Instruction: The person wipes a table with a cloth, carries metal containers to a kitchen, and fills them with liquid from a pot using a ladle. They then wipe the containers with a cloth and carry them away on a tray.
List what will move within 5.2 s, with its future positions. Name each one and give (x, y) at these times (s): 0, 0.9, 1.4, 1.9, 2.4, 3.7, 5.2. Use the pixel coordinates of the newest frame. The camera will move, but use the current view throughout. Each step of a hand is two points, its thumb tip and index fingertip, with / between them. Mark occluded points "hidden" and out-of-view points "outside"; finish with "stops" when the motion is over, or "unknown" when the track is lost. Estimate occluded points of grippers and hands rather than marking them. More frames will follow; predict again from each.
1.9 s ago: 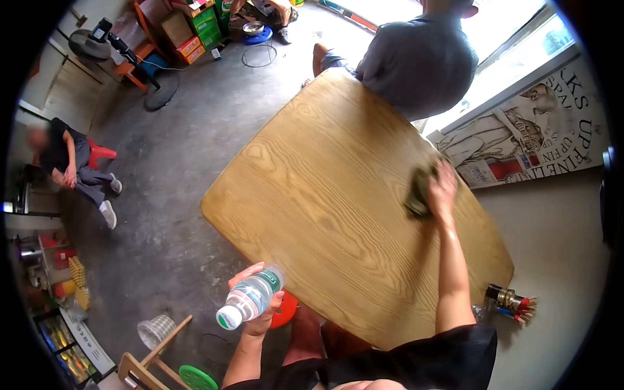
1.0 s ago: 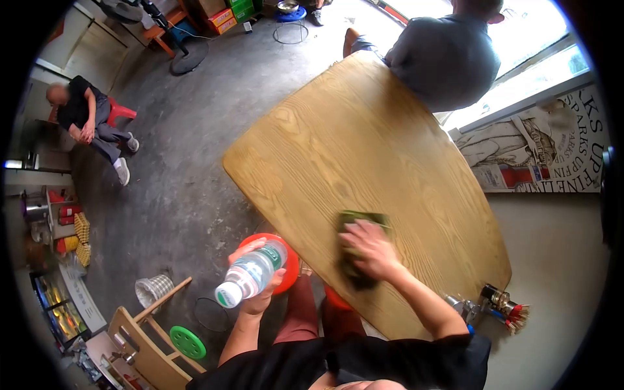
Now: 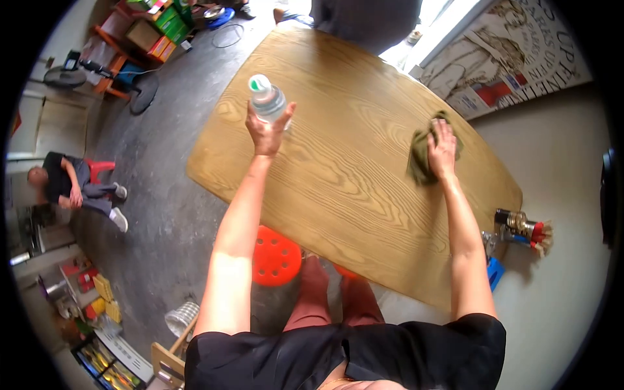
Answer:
olive green cloth: (430, 149) (420, 245) (424, 159) (446, 297) (454, 307) (469, 230) (476, 262)
small metal container with hinged lid: (467, 245) (467, 245) (467, 245) (467, 245) (465, 244) (449, 222) (446, 220)
left hand: (294, 102)/(274, 93) (398, 243)/(406, 219) (376, 209)/(363, 180) (445, 262)/(451, 249) (453, 251)/(448, 251) (443, 234)/(443, 208) (501, 241)/(518, 208)
right hand: (428, 134)/(433, 118) (403, 241)/(427, 227) (412, 158)/(416, 143) (437, 307)/(441, 294) (445, 317)/(451, 306) (458, 222)/(474, 210) (464, 260)/(480, 245)

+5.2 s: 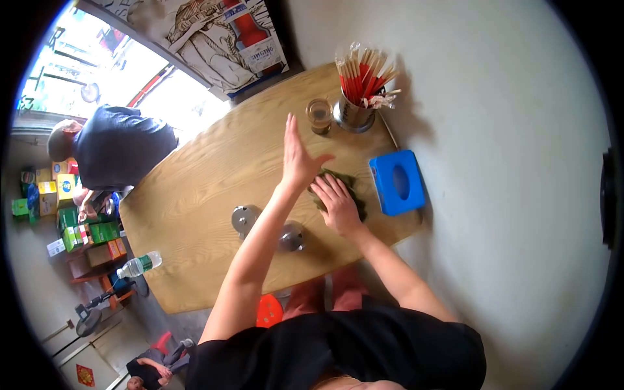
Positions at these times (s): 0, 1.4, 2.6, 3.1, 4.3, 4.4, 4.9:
olive green cloth: (338, 194) (283, 158) (403, 203) (395, 272) (389, 198) (390, 161) (414, 211)
glass condiment bottle: (319, 115) (205, 184) stops
blue tissue box: (397, 182) (397, 182) (402, 184) (400, 184) (333, 168) (317, 165) (340, 148)
left hand: (330, 153)/(293, 114) (215, 191)/(191, 181) (389, 217)/(383, 163) (389, 216)/(386, 164) (329, 192)/(346, 159) (315, 188)/(326, 152) (343, 174)/(347, 137)
right hand: (322, 207)/(315, 183) (273, 176)/(264, 156) (410, 213)/(400, 201) (402, 257)/(397, 241) (380, 210)/(378, 190) (384, 163)/(385, 143) (395, 214)/(406, 201)

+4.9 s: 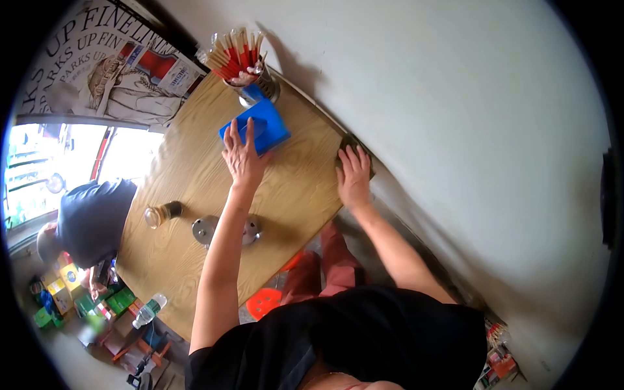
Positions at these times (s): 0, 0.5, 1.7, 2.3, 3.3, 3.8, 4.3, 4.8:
olive green cloth: (354, 156) (338, 159) (215, 178) (273, 256) (267, 234) (246, 272) stops
small metal container with hinged lid: (205, 230) (205, 230) (206, 230) (200, 257) (208, 283) (216, 301) (243, 349) outside
small metal container with hinged lid: (249, 230) (249, 230) (249, 230) (249, 230) (249, 230) (279, 149) (246, 299) (286, 389)
left hand: (267, 152)/(250, 117) (235, 249)/(216, 241) (216, 238)/(207, 240) (206, 268)/(204, 270) (215, 294)/(218, 290) (225, 310)/(228, 306) (258, 354)/(256, 348) (304, 389)/outside
right hand: (338, 167)/(342, 149) (329, 166)/(328, 152) (220, 186)/(210, 183) (279, 272)/(280, 266) (267, 243)/(260, 237) (265, 171)/(284, 137) (258, 322)/(226, 308) outside

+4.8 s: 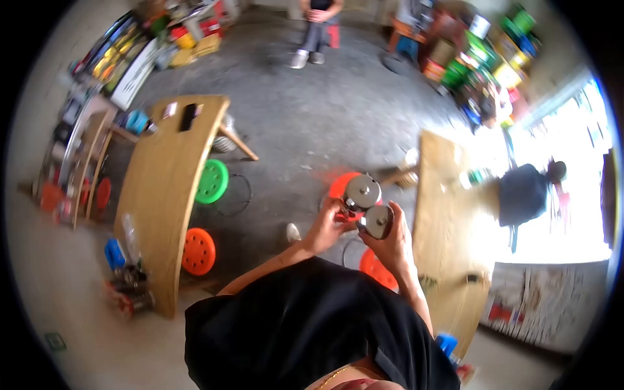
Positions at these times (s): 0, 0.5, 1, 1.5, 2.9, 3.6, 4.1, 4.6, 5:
small metal container with hinged lid: (363, 192) (211, 138) (154, 159) (153, 180) (215, 10) outside outside outside outside
small metal container with hinged lid: (378, 221) (230, 150) (176, 153) (171, 168) (225, 12) outside outside outside outside
small metal container with open lid and dark sauce: hidden (149, 127) (149, 127) (149, 127) (246, 6) outside outside outside outside
left hand: (352, 222)/(350, 205) (222, 166)/(214, 153) (171, 170)/(162, 166) (166, 179)/(160, 178) (215, 17)/(216, 15) outside outside outside outside
right hand: (363, 232)/(392, 201) (220, 166)/(228, 127) (178, 111)/(177, 107) (161, 123)/(158, 119) (253, 9)/(252, 9) outside outside outside outside

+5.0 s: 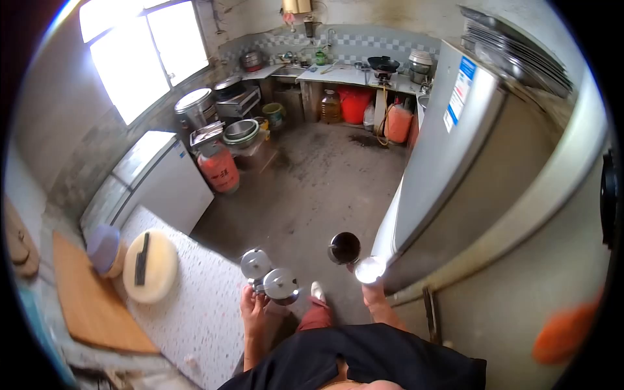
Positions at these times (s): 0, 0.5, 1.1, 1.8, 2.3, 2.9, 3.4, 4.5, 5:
small metal container with hinged lid: (256, 264) (333, 124) (358, 92) (437, 97) stops
small metal container with hinged lid: (281, 286) (343, 143) (362, 103) (438, 105) (437, 109) (438, 104) (438, 103) (436, 96) (435, 103)
small metal container with open lid and dark sauce: (344, 248) (380, 153) (415, 109) (444, 108) stops
left hand: (262, 287)/(261, 281) (326, 145)/(329, 139) (352, 103)/(353, 100) (432, 101)/(432, 99) (429, 105)/(431, 103) (429, 99)/(430, 100) (431, 103)/(431, 104) (427, 103)/(427, 104) (424, 103)/(428, 104)
right hand: (360, 269)/(361, 264) (384, 165)/(388, 164) (414, 114)/(416, 115) (441, 110)/(442, 111) (441, 110)/(447, 114) (443, 101)/(450, 102) (438, 100)/(442, 102) (433, 89)/(433, 91) (439, 103)/(440, 104)

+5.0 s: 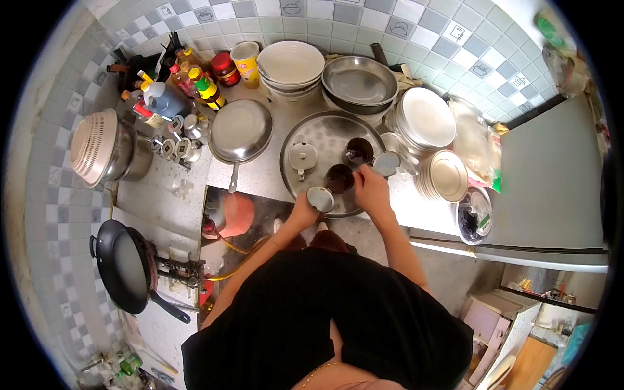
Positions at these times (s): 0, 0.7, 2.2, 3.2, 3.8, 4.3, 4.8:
round steel plate used as a pot lid: (240, 130) (240, 130) (234, 130) (244, 108) stops
metal ladle: (234, 177) (234, 177) (234, 177) (234, 177) (236, 147) (244, 141) (243, 140)
left hand: (322, 205)/(325, 196) (301, 178)/(294, 177) (226, 177)/(219, 176) (222, 185)/(224, 184) (240, 192)/(244, 191) (304, 183)/(301, 173) (280, 182)/(280, 172)
right hand: (355, 172)/(360, 171) (310, 153)/(309, 142) (245, 143)/(242, 127) (239, 168)/(229, 157) (234, 161)/(234, 155) (239, 134)/(240, 132) (239, 132)/(240, 130)

